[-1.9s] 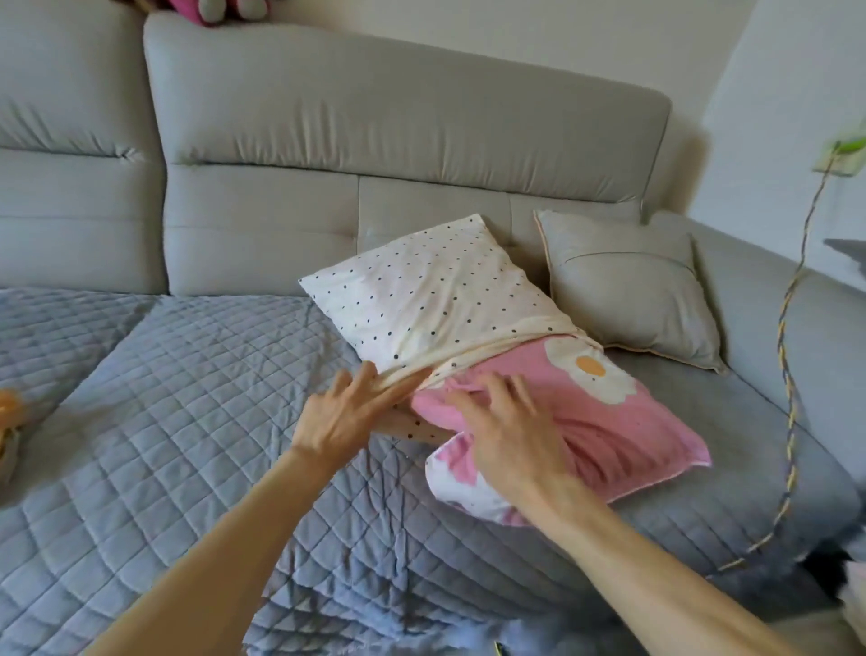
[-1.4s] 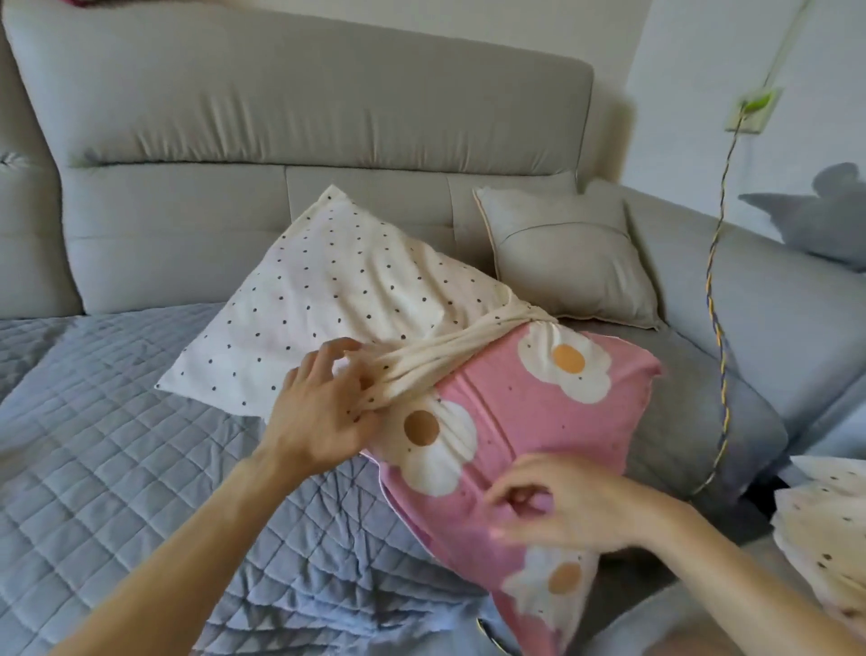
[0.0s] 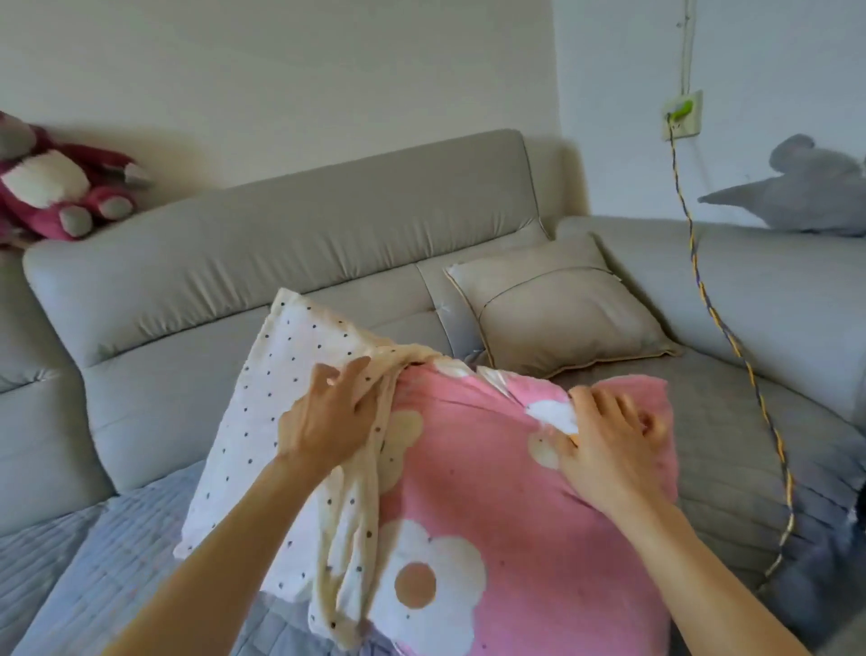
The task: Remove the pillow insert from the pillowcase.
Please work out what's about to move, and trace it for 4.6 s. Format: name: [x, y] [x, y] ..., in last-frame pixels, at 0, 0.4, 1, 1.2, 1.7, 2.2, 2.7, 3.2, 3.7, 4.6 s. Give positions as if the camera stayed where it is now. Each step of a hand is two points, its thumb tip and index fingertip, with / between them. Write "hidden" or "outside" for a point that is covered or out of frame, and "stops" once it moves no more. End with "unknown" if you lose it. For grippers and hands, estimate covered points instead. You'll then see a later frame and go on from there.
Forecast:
pink floral pillow insert: [494, 500] [491, 495] [455, 460] [481, 512] [490, 550] [515, 569] [519, 591] [515, 591] [505, 517] [491, 478]
cream polka-dot pillowcase: [291, 453] [287, 462] [256, 485] [272, 502] [258, 516] [259, 514] [295, 517] [274, 516] [251, 517] [245, 512]
left hand: [374, 387]/[369, 362] [373, 544]/[355, 475] [277, 576]/[301, 485] [327, 636]/[315, 548] [395, 494]/[391, 423] [385, 584]/[387, 529] [444, 416]/[448, 397] [393, 391]/[411, 387] [355, 478]/[353, 428] [277, 565]/[287, 497]
right hand: [552, 436]/[569, 419] [409, 532]/[447, 458] [531, 526]/[471, 495] outside/[471, 609] outside [431, 442]/[486, 416] [472, 472]/[459, 438] [460, 468]/[454, 452] [478, 433]/[488, 404] [457, 499]/[409, 474]

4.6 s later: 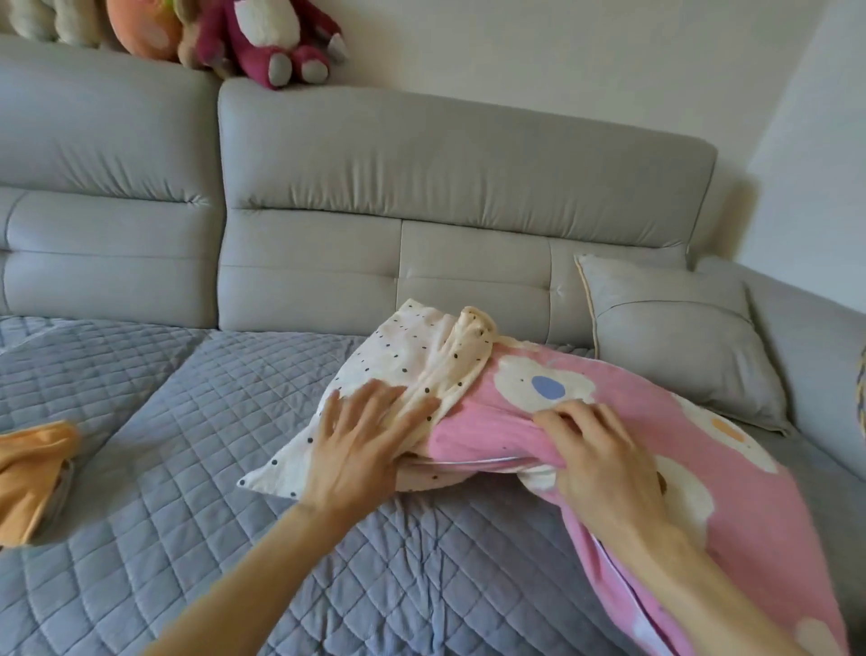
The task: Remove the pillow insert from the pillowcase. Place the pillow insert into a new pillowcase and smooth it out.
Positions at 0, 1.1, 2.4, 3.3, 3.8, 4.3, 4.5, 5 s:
pink floral pillow insert: [636, 467] [637, 503] [633, 493] [625, 488] [647, 488] [748, 464] [754, 488] [693, 412]
cream polka-dot pillowcase: [386, 392] [396, 381] [347, 408] [347, 453] [364, 447] [391, 438] [404, 452] [408, 463]
left hand: [396, 449]/[427, 397] [441, 453]/[455, 405] [403, 270]/[417, 264] [415, 413]/[413, 357] [401, 402]/[431, 360] [470, 431]/[497, 383] [482, 461]/[476, 406] [330, 474]/[309, 456]
right hand: [587, 470]/[548, 428] [524, 481]/[532, 459] [543, 397]/[579, 403] [486, 568]/[553, 428] [576, 509]/[579, 475] [682, 395]/[733, 376] [662, 421]/[703, 405] [380, 425]/[386, 352]

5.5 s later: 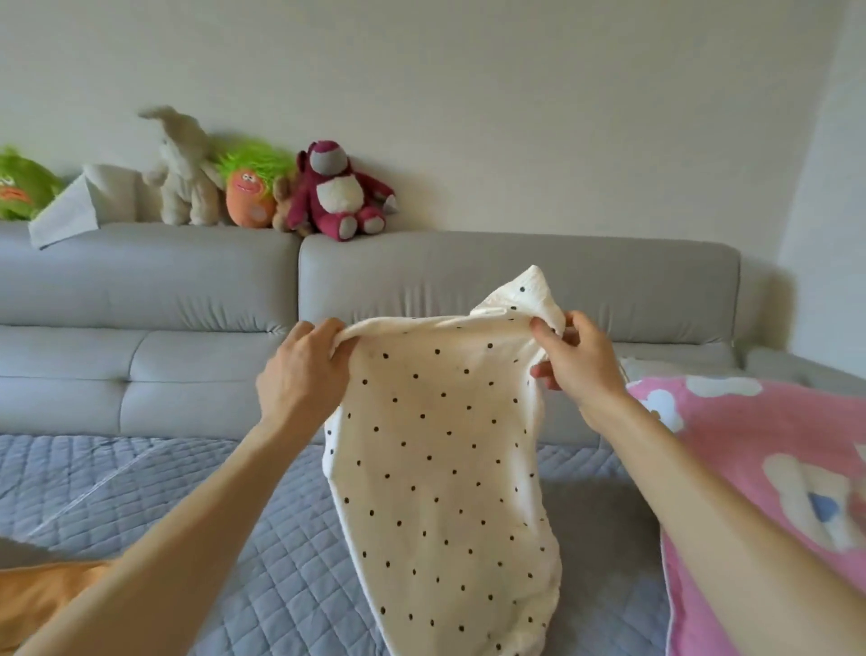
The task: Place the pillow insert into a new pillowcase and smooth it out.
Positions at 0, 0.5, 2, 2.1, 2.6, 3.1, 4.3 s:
cream polka-dot pillowcase: [440, 473] [487, 524] [37, 543] [39, 549] [52, 543] [51, 544] hidden
left hand: [352, 329]/[346, 338] [419, 410]/[432, 395] [20, 607]/[25, 538] [35, 619]/[37, 560] outside outside/[4, 558] outside
right hand: [535, 317]/[546, 337] [620, 436]/[604, 437] [123, 599]/[115, 545] [130, 605]/[123, 549] [111, 626]/[133, 549] [128, 630]/[139, 559] outside

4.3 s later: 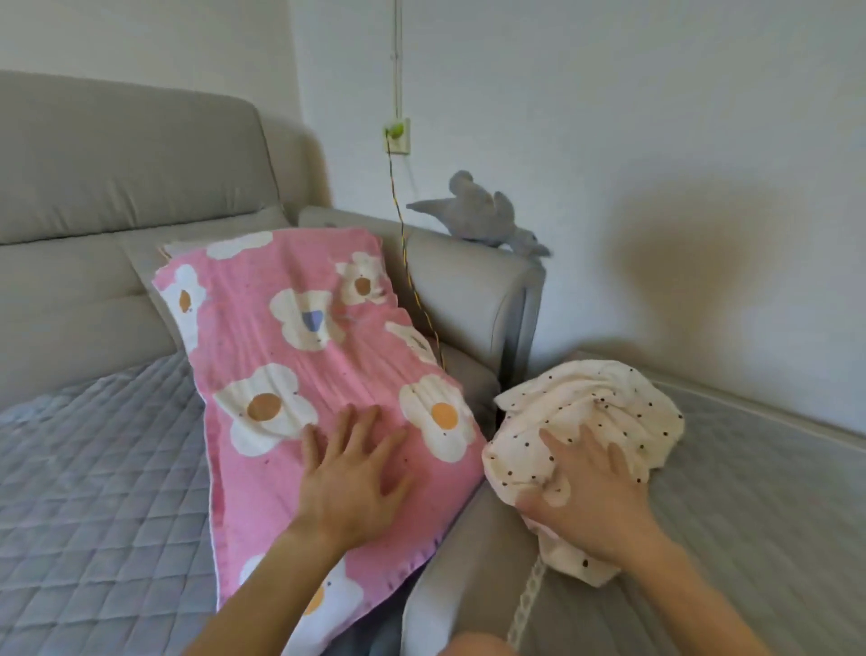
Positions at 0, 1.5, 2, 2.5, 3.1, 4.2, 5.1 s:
polka-dot pillowcase with pink back: [582, 440] outside outside outside outside outside outside
left hand: [408, 483]/[401, 441] outside outside outside unknown
right hand: [516, 497]/[541, 426] outside [126, 624]/[115, 553] [178, 440]/[170, 429] [143, 414]/[132, 401] [40, 501]/[53, 471] outside

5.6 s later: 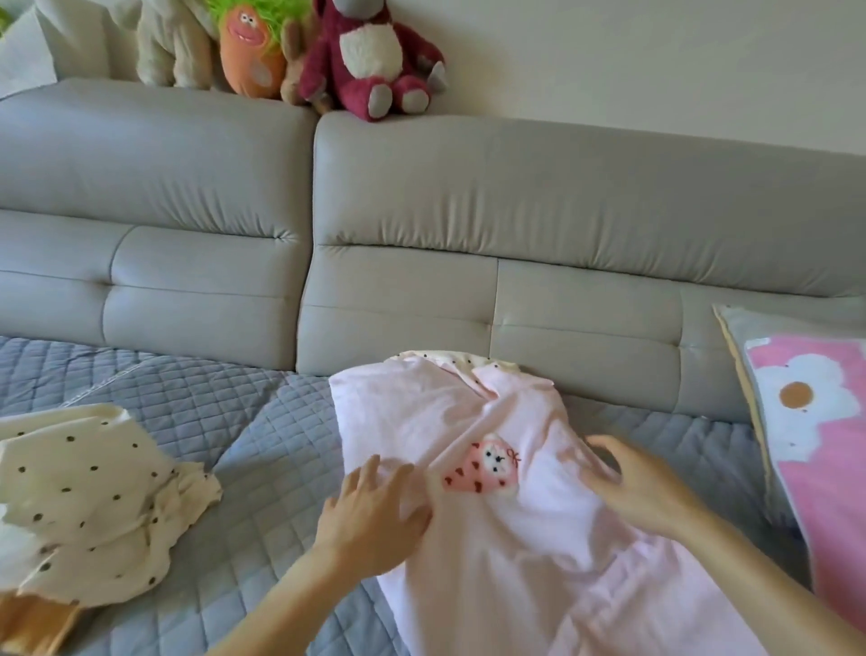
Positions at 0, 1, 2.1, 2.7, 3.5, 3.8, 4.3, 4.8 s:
polka-dot pillowcase with pink back: [507, 521] [542, 616] [568, 642] [447, 458] outside outside [360, 569] [408, 583]
left hand: [430, 503]/[417, 462] outside/[693, 592] [713, 443]/[690, 447] [341, 207]/[391, 228] outside [380, 534]/[364, 485] [277, 460]/[300, 442] [301, 490]/[297, 455]
right hand: [574, 469]/[584, 443] outside/[776, 640] [768, 642]/[754, 604] [496, 647]/[521, 504] outside [514, 544]/[511, 554] [382, 467]/[389, 497] [569, 433]/[547, 441]

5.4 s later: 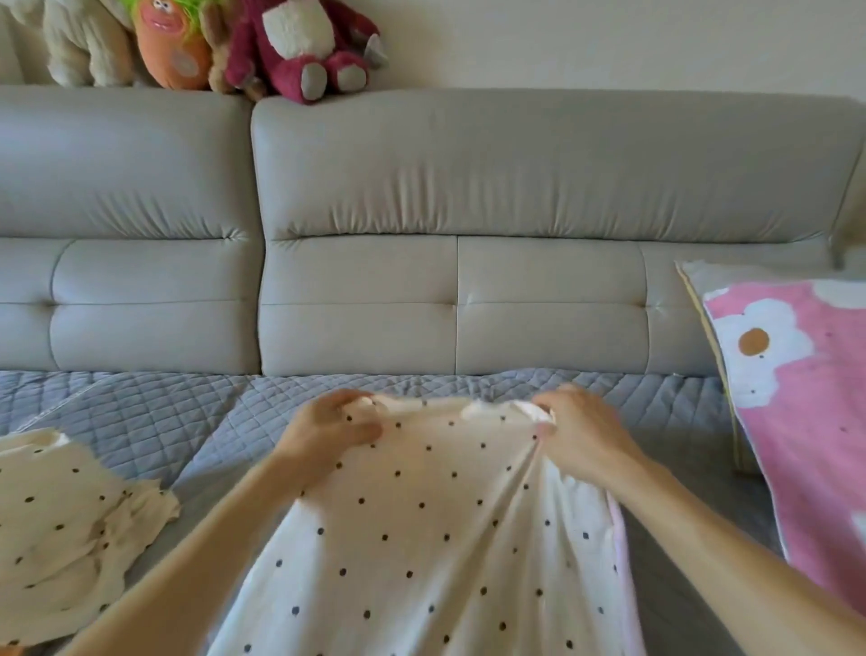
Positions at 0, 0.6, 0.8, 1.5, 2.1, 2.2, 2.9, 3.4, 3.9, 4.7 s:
polka-dot pillowcase with pink back: [447, 541] [462, 420] [462, 477] [474, 535] [494, 553] [495, 553] [526, 557] [512, 550] [481, 448] [495, 436]
left hand: [379, 427]/[377, 401] [408, 373]/[400, 333] [408, 468]/[402, 421] outside/[320, 563] outside/[323, 631] outside outside/[397, 614] [399, 493]/[397, 455] [422, 391]/[404, 346] [429, 372]/[428, 333]
right hand: [544, 420]/[528, 414] [533, 360]/[550, 328] [546, 497]/[557, 444] outside outside outside/[775, 643] outside/[736, 648] [617, 544]/[611, 495] [520, 399]/[527, 347] [531, 374]/[544, 353]

